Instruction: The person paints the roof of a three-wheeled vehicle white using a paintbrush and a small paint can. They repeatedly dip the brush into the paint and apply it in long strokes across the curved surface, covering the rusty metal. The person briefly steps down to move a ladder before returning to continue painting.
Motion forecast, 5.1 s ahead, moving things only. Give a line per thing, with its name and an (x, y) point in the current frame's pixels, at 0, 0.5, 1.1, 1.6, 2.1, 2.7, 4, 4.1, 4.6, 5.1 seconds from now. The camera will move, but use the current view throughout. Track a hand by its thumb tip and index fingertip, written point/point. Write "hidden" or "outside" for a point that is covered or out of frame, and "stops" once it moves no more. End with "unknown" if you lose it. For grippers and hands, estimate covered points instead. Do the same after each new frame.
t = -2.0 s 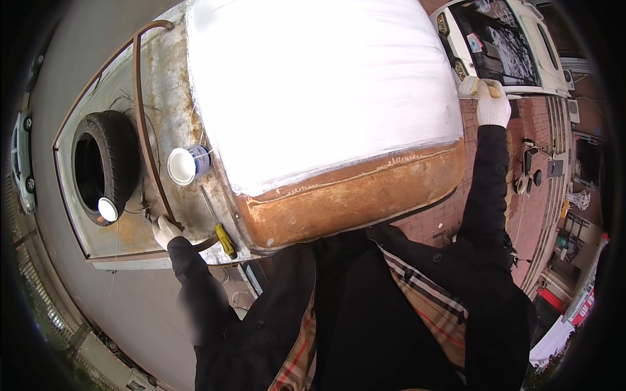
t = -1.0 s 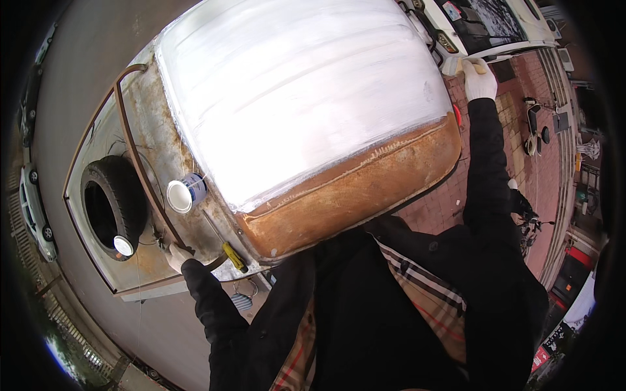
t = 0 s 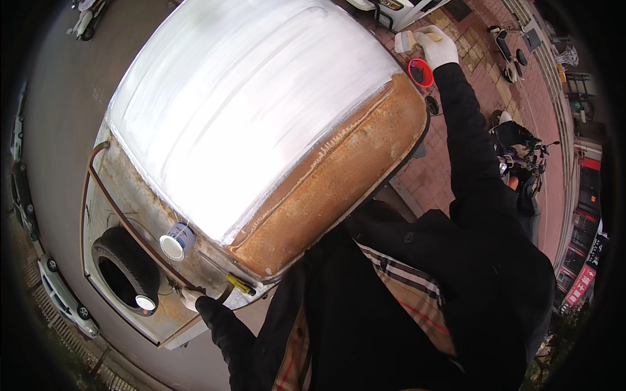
wooden-handled paintbrush: (416, 39) (269, 158) (358, 44) (256, 87) (209, 177) (366, 34) (335, 131) (308, 163) (432, 62) (418, 62)
right hand: (413, 31)/(411, 32) (270, 164)/(271, 162) (355, 46)/(358, 46) (256, 84)/(257, 81) (208, 173)/(211, 171) (365, 26)/(366, 27) (333, 138)/(336, 136) (307, 170)/(308, 168) (433, 54)/(431, 55) (424, 53)/(421, 55)

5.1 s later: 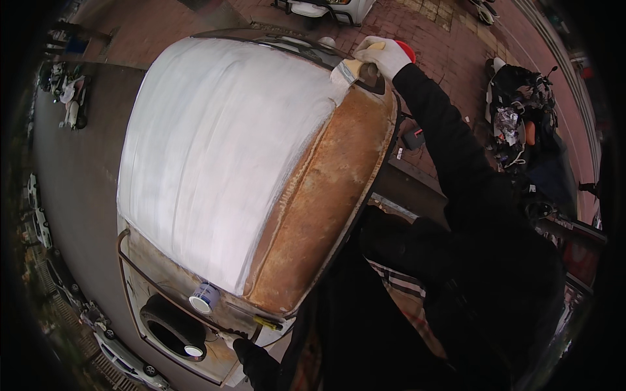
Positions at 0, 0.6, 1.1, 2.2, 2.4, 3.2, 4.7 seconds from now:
wooden-handled paintbrush: (354, 65) (358, 65) (353, 84) (350, 62) (354, 71) (384, 59) (186, 23)
left hand: (215, 331)/(229, 329) (215, 331)/(229, 330) (215, 334)/(229, 330) (215, 331)/(229, 329) (216, 333)/(230, 331) (219, 331)/(228, 330) (230, 333)/(231, 338)
right hand: (355, 53)/(355, 56) (362, 51)/(362, 53) (355, 70)/(355, 70) (364, 49)/(361, 51) (361, 57)/(361, 60) (406, 53)/(399, 51) (185, 16)/(188, 17)

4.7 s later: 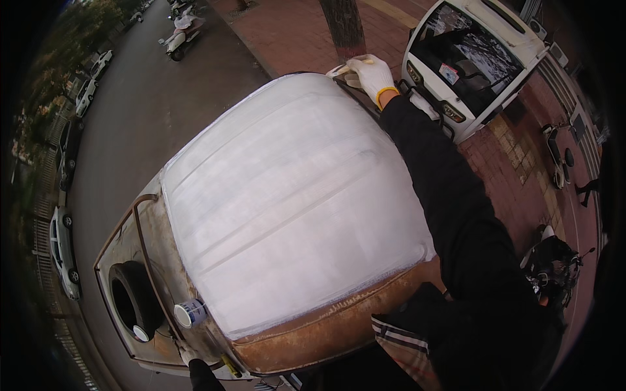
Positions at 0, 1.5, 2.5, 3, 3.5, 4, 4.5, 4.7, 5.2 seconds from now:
wooden-handled paintbrush: (345, 68) (331, 63) (195, 166) (113, 315) (123, 311) (191, 170) (278, 121) (285, 117) (346, 87)
left hand: (182, 340)/(179, 342) (183, 339)/(180, 343) (165, 347)/(165, 340) (141, 341)/(134, 322) (140, 342)/(143, 332) (160, 348)/(163, 342) (166, 344)/(179, 345) (182, 346)/(177, 343) (181, 338)/(187, 338)
right hand: (350, 62)/(350, 63) (332, 58)/(334, 59) (211, 139)/(207, 146) (97, 304)/(107, 299) (108, 302)/(118, 297) (196, 152)/(196, 154) (305, 108)/(295, 105) (320, 103)/(308, 100) (378, 83)/(366, 81)

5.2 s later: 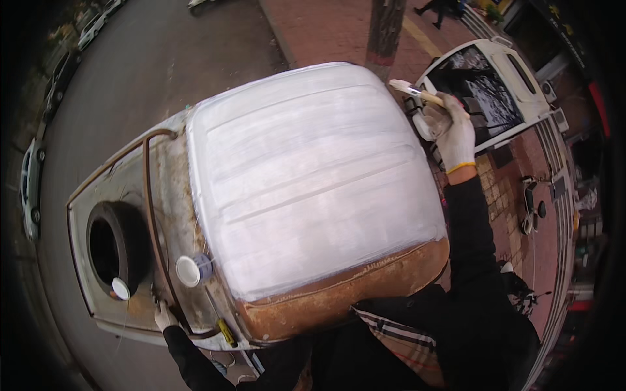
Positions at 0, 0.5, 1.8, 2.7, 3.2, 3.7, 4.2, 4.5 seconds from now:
wooden-handled paintbrush: (424, 95) (436, 86) hidden (394, 75) (386, 75) (384, 70) (401, 68) (463, 111)
left hand: (160, 300)/(165, 300) (169, 300)/(164, 303) (151, 300)/(161, 303) (151, 303)/(163, 309) (151, 305)/(164, 310) (151, 307)/(159, 311) (155, 309)/(157, 312) (157, 301)/(159, 305)
right hand: (448, 102)/(437, 97) (448, 87)/(445, 87) (411, 56)/(405, 62) (398, 67)/(397, 71) (391, 66)/(391, 70) (387, 63)/(389, 67) (404, 65)/(404, 67) (479, 126)/(475, 121)

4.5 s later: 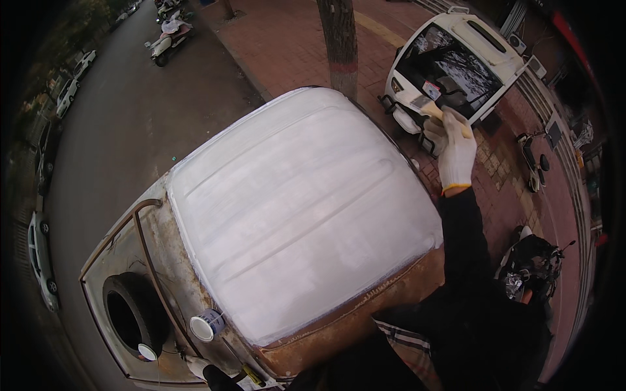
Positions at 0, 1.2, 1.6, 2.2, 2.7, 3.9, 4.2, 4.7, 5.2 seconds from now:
wooden-handled paintbrush: (430, 109) (435, 257) (434, 262) (435, 259) (433, 256) (476, 213) (483, 150) (419, 79) (381, 72)
left hand: (184, 355)/(187, 358) (170, 331)/(178, 335) (177, 336)/(185, 339) (188, 336)/(185, 340) (190, 338)/(188, 341) (192, 336)/(192, 340) (189, 334)/(189, 337) (191, 340)/(188, 347) (192, 343)/(190, 352)
right hand: (452, 120)/(447, 114) (451, 260)/(441, 259) (451, 262)/(442, 264) (454, 254)/(447, 257) (453, 251)/(449, 257) (499, 216)/(490, 212) (506, 156)/(496, 147) (438, 79)/(431, 75) (394, 67)/(389, 67)

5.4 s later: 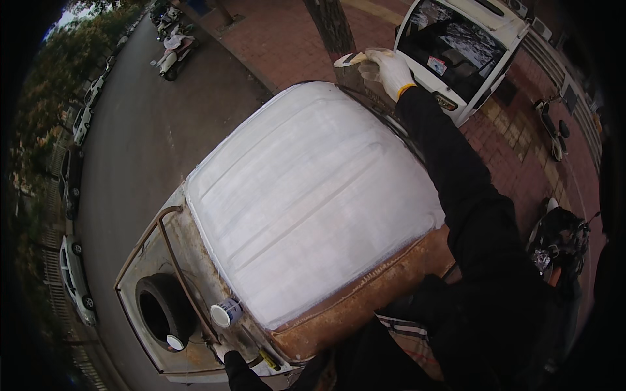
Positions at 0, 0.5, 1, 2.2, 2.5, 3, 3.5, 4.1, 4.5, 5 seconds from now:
wooden-handled paintbrush: (358, 58) (490, 147) (500, 190) (273, 250) (349, 239) (468, 174) (478, 137) (448, 85) (510, 147) hidden
left hand: (219, 334)/(216, 342) (219, 329)/(216, 337) (217, 326)/(213, 333) (229, 332)/(234, 340) (229, 333)/(233, 341) (227, 334)/(228, 338) (230, 345)/(208, 342) (231, 342)/(212, 343) (228, 343)/(212, 341) (222, 340)/(213, 341)
right hand: (373, 50)/(369, 50) (517, 157)/(509, 148) (524, 201)/(517, 192) (303, 266)/(298, 240) (385, 259)/(382, 230) (497, 186)/(488, 172) (499, 142)/(492, 136) (475, 86)/(465, 78) (537, 161)/(526, 147) (535, 244)/(530, 227)

